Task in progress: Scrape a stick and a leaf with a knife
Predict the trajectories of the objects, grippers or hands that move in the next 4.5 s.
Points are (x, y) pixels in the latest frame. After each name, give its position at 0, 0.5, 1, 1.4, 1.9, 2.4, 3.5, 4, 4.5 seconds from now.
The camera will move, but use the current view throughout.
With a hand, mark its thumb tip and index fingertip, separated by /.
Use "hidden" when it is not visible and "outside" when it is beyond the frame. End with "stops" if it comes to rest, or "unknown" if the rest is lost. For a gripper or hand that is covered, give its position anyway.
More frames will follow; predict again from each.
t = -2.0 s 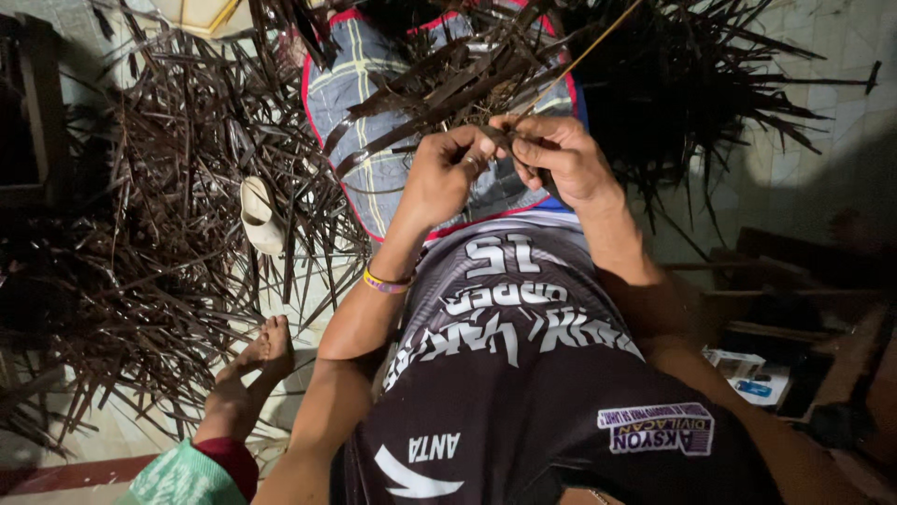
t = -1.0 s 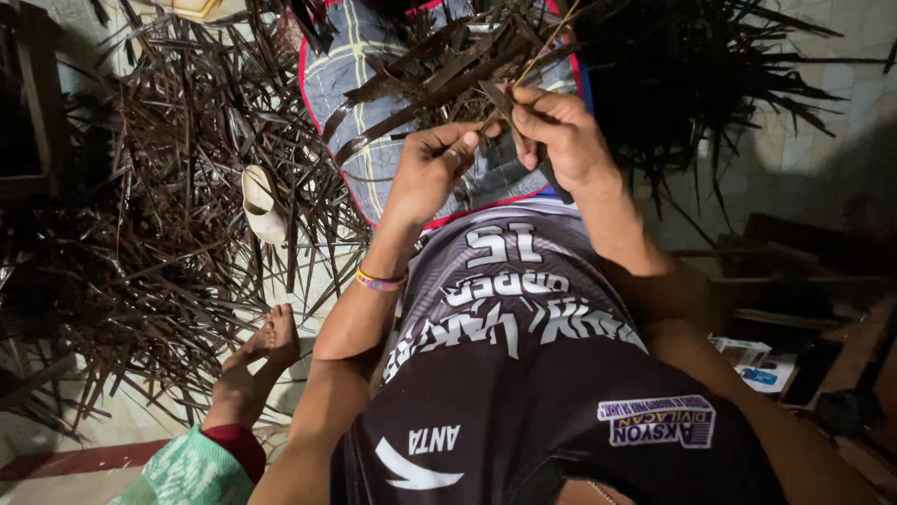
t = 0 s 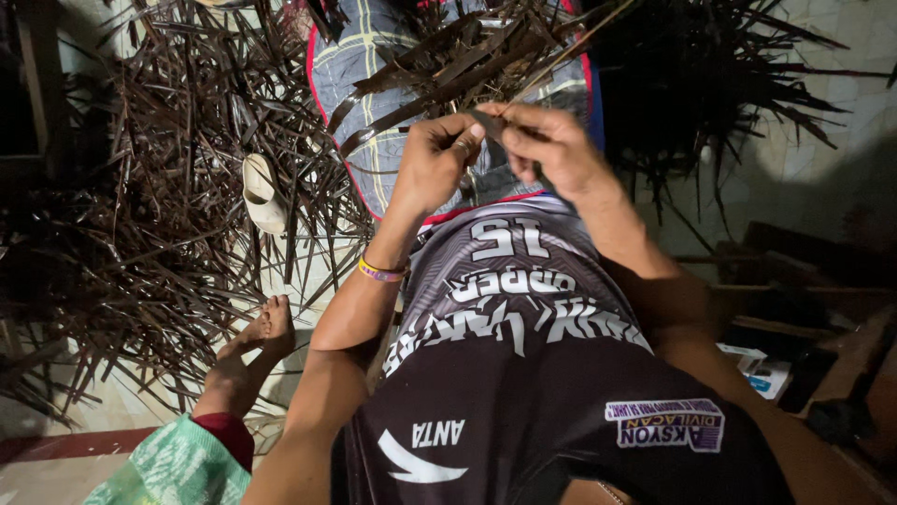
knife with black handle: (505, 137) (516, 138) (504, 142) (507, 137) (512, 112) (512, 136) (543, 136) stops
thin tan stick: (568, 56) (544, 63) (556, 62) (547, 52) (515, 56) (527, 60) (380, 44) (236, 134) hidden
left hand: (479, 128)/(489, 143) (484, 131)/(482, 143) (485, 140)/(498, 140) (484, 134)/(494, 141) (483, 126)/(489, 106) (478, 128)/(489, 115) (430, 79)/(425, 65) (436, 102)/(425, 94) (469, 114)/(471, 83)
right hand: (504, 132)/(489, 112) (514, 128)/(489, 103) (504, 138)/(488, 113) (507, 133)/(500, 101) (515, 113)/(508, 79) (504, 127)/(483, 95) (535, 100)/(509, 83) (541, 98)/(522, 60) (529, 100)/(505, 96)

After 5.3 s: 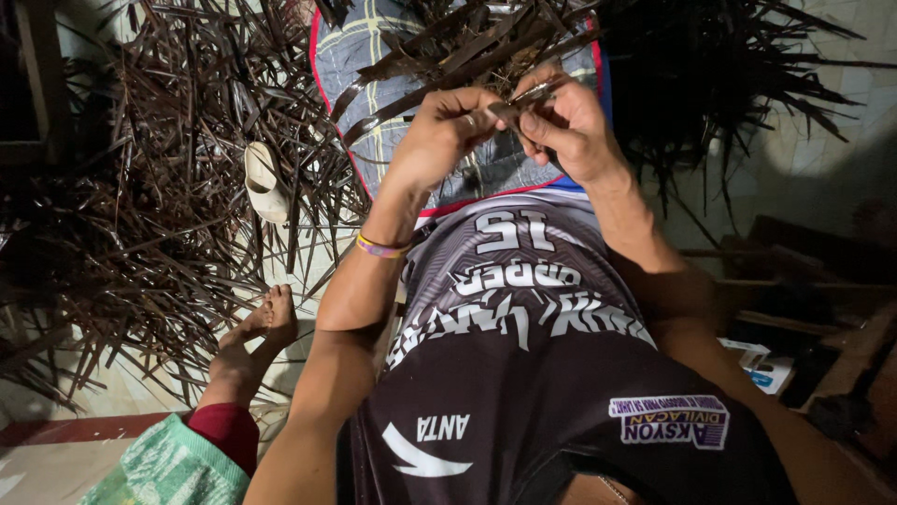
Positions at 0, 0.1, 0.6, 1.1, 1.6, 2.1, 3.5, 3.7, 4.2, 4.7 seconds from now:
knife with black handle: (519, 123) (518, 124) (517, 126) (526, 132) (530, 128) (510, 129) (529, 125) (507, 134) (599, 90) (532, 140)
long dark palm leaf with tan midrib: (544, 87) (543, 88) (536, 67) (531, 71) (537, 76) (536, 68) (538, 73) (541, 74) (524, 75) (531, 76)
left hand: (493, 114)/(502, 131) (493, 114)/(497, 129) (485, 110)/(487, 128) (473, 112)/(485, 126) (486, 125)/(488, 138) (477, 117)/(480, 132) (483, 124)/(487, 144) (486, 121)/(488, 145) (464, 128)/(468, 147) (481, 125)/(484, 140)
right hand: (517, 119)/(520, 101) (520, 117)/(520, 105) (514, 118)/(504, 87) (513, 119)/(501, 101) (520, 108)/(506, 85) (504, 120)/(485, 92) (522, 124)/(500, 84) (503, 127)/(487, 109) (595, 55)/(571, 44) (517, 112)/(499, 108)

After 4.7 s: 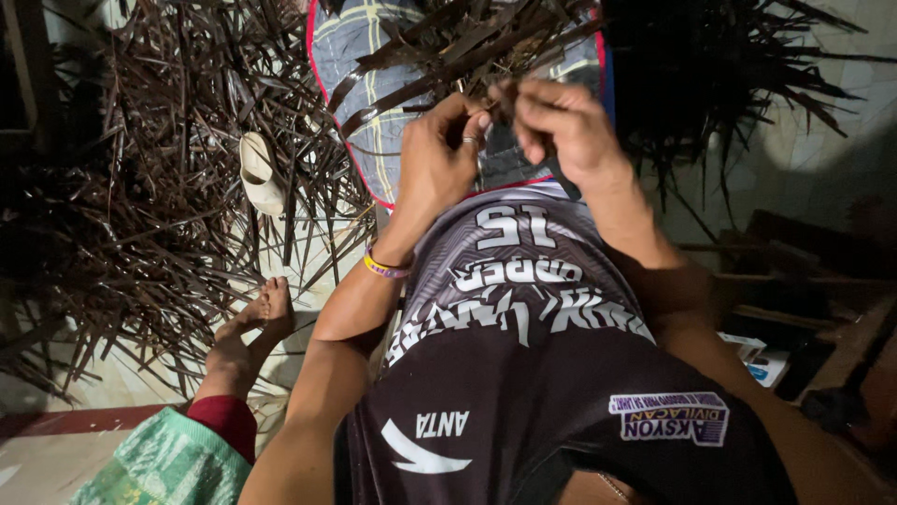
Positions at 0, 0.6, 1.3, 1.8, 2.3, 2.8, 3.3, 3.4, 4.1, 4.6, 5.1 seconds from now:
knife with black handle: (533, 133) (504, 119) (530, 131) (505, 124) (505, 136) (514, 134) (495, 116) (496, 117) (531, 141) (563, 139) (511, 126)
long dark palm leaf with tan midrib: (533, 67) (532, 69) (531, 70) (525, 79) (530, 84) (521, 73) (517, 66) (517, 67) (525, 68) (515, 74) (525, 67)
left hand: (481, 118)/(483, 133) (475, 127)/(481, 123) (484, 121)/(484, 135) (485, 115)/(493, 120) (465, 145)/(485, 134) (484, 118)/(493, 130) (472, 108)/(479, 126) (465, 123)/(466, 133) (478, 119)/(488, 140) (472, 121)/(479, 142) (475, 127)/(490, 124)
right hand: (518, 104)/(499, 100) (502, 116)/(488, 98) (516, 105)/(500, 96) (507, 122)/(507, 115) (505, 128)/(496, 114) (512, 123)/(496, 97) (499, 121)/(485, 101) (498, 130)/(486, 111) (516, 121)/(501, 102) (546, 98)/(523, 70) (507, 132)/(494, 96)

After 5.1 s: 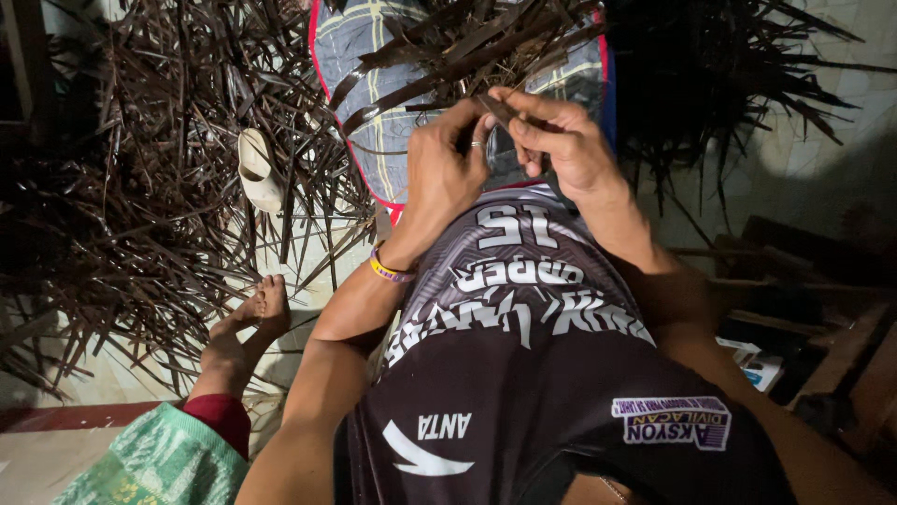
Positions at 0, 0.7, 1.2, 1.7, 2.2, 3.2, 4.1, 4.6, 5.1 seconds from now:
knife with black handle: (516, 126) (558, 134) (510, 136) (517, 146) (554, 131) (573, 106) (508, 120) (567, 125) (497, 122)
long dark palm leaf with tan midrib: (533, 67) (525, 82) (532, 76) (534, 72) (524, 83) (522, 85) (529, 73) (522, 76) (523, 59)
left hand: (481, 126)/(495, 124) (486, 123)/(492, 145) (477, 125)/(485, 149) (485, 125)/(484, 149) (483, 122)/(490, 149) (472, 128)/(486, 145) (486, 108)/(495, 122) (471, 121)/(475, 119) (482, 112)/(493, 99)
right hand: (511, 132)/(499, 96) (544, 95)/(534, 78) (505, 141)/(493, 112) (508, 138)/(485, 106) (541, 95)/(518, 72) (564, 68)/(548, 43) (502, 124)/(491, 107) (547, 80)/(545, 62) (495, 127)/(505, 119)

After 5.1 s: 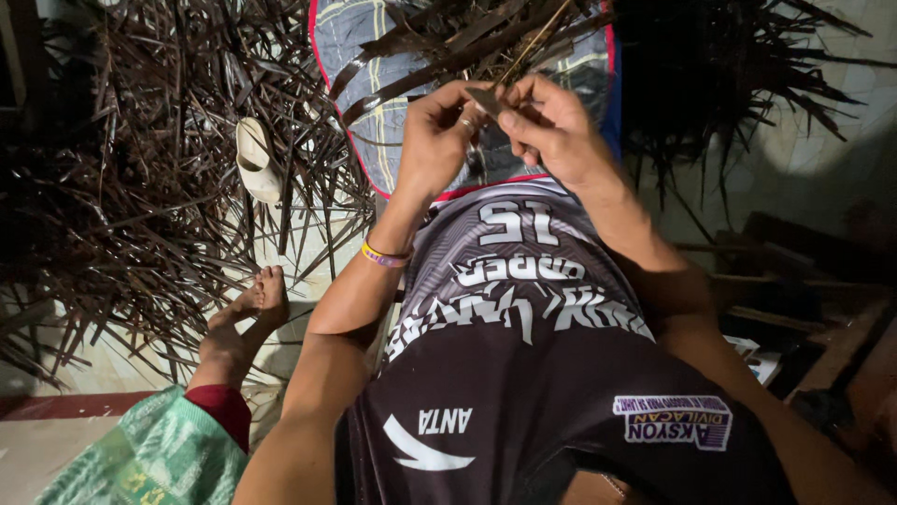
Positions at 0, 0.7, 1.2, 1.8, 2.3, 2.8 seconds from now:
knife with black handle: (502, 115) (500, 127) (567, 124) (502, 133) (542, 126) (556, 123)
long dark palm leaf with tan midrib: (530, 50) (537, 67) (520, 67) (534, 69) (503, 52) (521, 51)
left hand: (487, 104)/(498, 91) (475, 124)/(487, 131) (473, 115)/(479, 130) (479, 135)/(485, 136) (469, 103)/(480, 119) (468, 113)/(481, 107)
right hand: (499, 119)/(510, 112) (501, 130)/(504, 123) (550, 77)/(529, 61) (503, 138)/(484, 105) (529, 96)/(519, 95) (535, 84)/(522, 73)

